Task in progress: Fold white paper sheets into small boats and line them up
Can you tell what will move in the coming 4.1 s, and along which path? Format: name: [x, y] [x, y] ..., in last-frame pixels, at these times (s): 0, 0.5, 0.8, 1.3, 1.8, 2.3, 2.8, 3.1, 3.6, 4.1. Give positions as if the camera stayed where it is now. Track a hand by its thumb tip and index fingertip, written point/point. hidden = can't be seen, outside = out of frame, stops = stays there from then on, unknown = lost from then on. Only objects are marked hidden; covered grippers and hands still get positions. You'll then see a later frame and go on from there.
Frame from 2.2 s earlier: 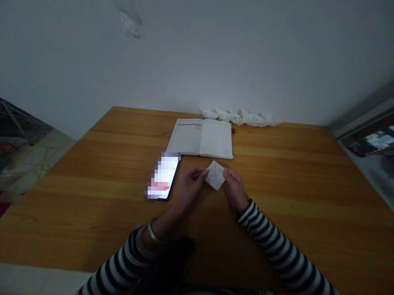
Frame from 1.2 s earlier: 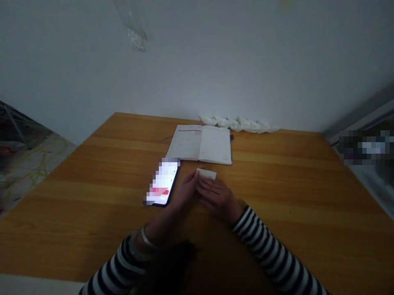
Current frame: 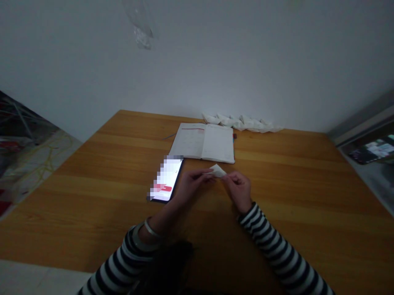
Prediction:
white paper sheet folded into a boat: [217, 171] [216, 172] [217, 172] [212, 176] [216, 177] [211, 178] [216, 179] [217, 175] [216, 174] [218, 178]
left hand: [212, 176]/[213, 174] [210, 170]/[210, 176] [211, 170]/[206, 168] [215, 174]/[215, 183] [214, 174]/[216, 186] [217, 179]/[213, 190] [215, 180]/[213, 187] [217, 182]/[219, 181] [212, 175]/[206, 163] [215, 178]/[220, 175]
right hand: [222, 176]/[224, 180] [222, 175]/[229, 184] [224, 172]/[229, 179] [220, 178]/[223, 173] [219, 177]/[221, 168] [219, 179]/[217, 169] [225, 175]/[220, 165] [220, 175]/[221, 166] [220, 175]/[217, 172] [217, 179]/[216, 174]

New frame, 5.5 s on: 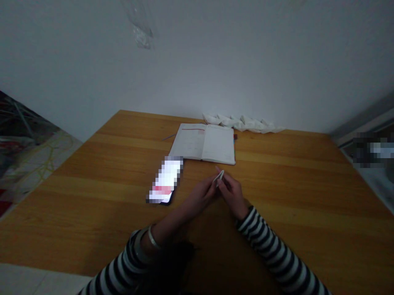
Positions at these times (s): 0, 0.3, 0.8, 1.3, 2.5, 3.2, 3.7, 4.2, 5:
white paper sheet folded into a boat: [219, 178] [214, 183] [216, 181] [214, 184] [210, 180] [214, 182] [213, 184] [214, 181] [214, 181]
left hand: [218, 185]/[226, 180] [210, 189]/[217, 181] [213, 183]/[218, 172] [215, 180]/[213, 173] [206, 176]/[205, 177] [213, 188]/[216, 178] [212, 183]/[214, 181] [210, 179]/[208, 183] [211, 177]/[210, 176]
right hand: [218, 181]/[214, 169] [218, 188]/[210, 171] [221, 182]/[216, 180] [213, 183]/[219, 174] [210, 190]/[210, 179] [218, 184]/[217, 184] [215, 186]/[217, 187] [220, 180]/[222, 189] [219, 178]/[227, 181]

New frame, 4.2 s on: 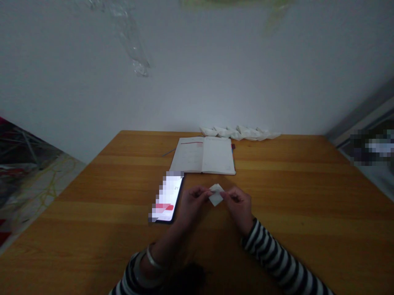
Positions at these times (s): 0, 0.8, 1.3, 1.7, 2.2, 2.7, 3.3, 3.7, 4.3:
white paper sheet folded into a boat: [216, 194] [216, 193] [212, 194] [217, 191] [216, 195] [212, 201] [213, 194] [208, 196] [214, 190]
left hand: [212, 192]/[210, 196] [212, 190]/[212, 188] [207, 188]/[206, 194] [212, 190]/[210, 203] [211, 189]/[207, 205] [216, 195]/[210, 206] [215, 192]/[218, 202] [206, 186]/[209, 187] [214, 196]/[213, 193]
right hand: [222, 192]/[225, 201] [221, 190]/[229, 193] [216, 193]/[221, 188] [222, 188]/[224, 203] [220, 191]/[223, 206] [214, 197]/[216, 209] [215, 199]/[212, 199] [207, 206]/[207, 197] [221, 191]/[219, 197]

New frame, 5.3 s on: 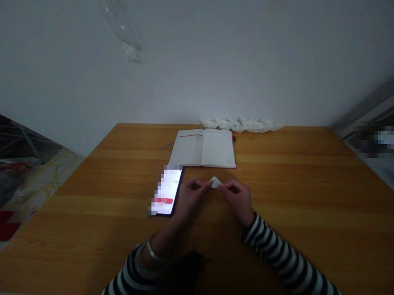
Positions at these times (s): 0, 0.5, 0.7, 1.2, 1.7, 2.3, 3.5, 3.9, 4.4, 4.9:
white paper sheet folded into a boat: [215, 183] [215, 183] [216, 186] [220, 190] [216, 188] [215, 184] stops
left hand: [213, 183]/[205, 189] [214, 185]/[205, 181] [212, 185]/[212, 178] [215, 187]/[213, 177] [215, 189]/[219, 186] [217, 190]/[214, 183] [213, 183]/[216, 189] [209, 189]/[212, 181] [213, 193]/[216, 187] [212, 189]/[213, 188]
right hand: [219, 185]/[222, 191] [221, 182]/[224, 179] [220, 182]/[222, 180] [214, 186]/[215, 177] [216, 189]/[214, 179] [217, 186]/[214, 177] [219, 184]/[223, 175] [220, 185]/[217, 188] [219, 190]/[212, 185] [220, 188]/[217, 189]

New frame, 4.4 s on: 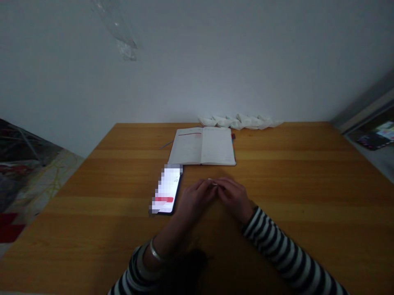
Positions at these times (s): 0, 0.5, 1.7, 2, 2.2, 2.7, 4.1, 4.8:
white paper sheet folded into a boat: [214, 184] [216, 182] [218, 183] [218, 187] [217, 182] [227, 182] [220, 176] [220, 189]
left hand: [214, 190]/[216, 184] [212, 187]/[213, 186] [205, 180]/[203, 184] [216, 186]/[209, 180] [210, 180]/[208, 175] [221, 191]/[222, 180] [220, 194]/[223, 186] [214, 201]/[221, 185]
right hand: [219, 187]/[212, 183] [220, 186]/[217, 187] [217, 185]/[220, 181] [218, 184]/[219, 176] [220, 180]/[225, 168] [219, 186]/[220, 170] [218, 186]/[216, 169] [218, 188]/[219, 167]

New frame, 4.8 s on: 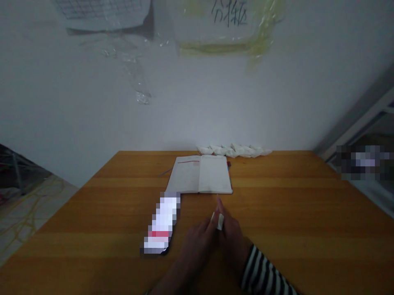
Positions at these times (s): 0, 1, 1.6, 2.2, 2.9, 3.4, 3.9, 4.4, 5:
white paper sheet folded into a boat: [219, 220] [224, 210] [222, 214] [215, 210] [211, 213] [214, 212] [214, 213] [214, 210] [212, 207]
left hand: [213, 236]/[220, 216] [212, 219]/[212, 218] [212, 222]/[212, 220] [200, 215]/[204, 219] [200, 218]/[204, 220] [201, 217]/[205, 220] [199, 219]/[205, 223] [197, 220]/[206, 216] [199, 213]/[204, 214]
right hand: [217, 220]/[218, 197] [218, 212]/[212, 201] [215, 216]/[210, 209] [222, 214]/[222, 193] [220, 218]/[219, 217] [245, 147]/[243, 147] [234, 151]/[234, 147] [228, 169]/[224, 170] [225, 210]/[219, 210]

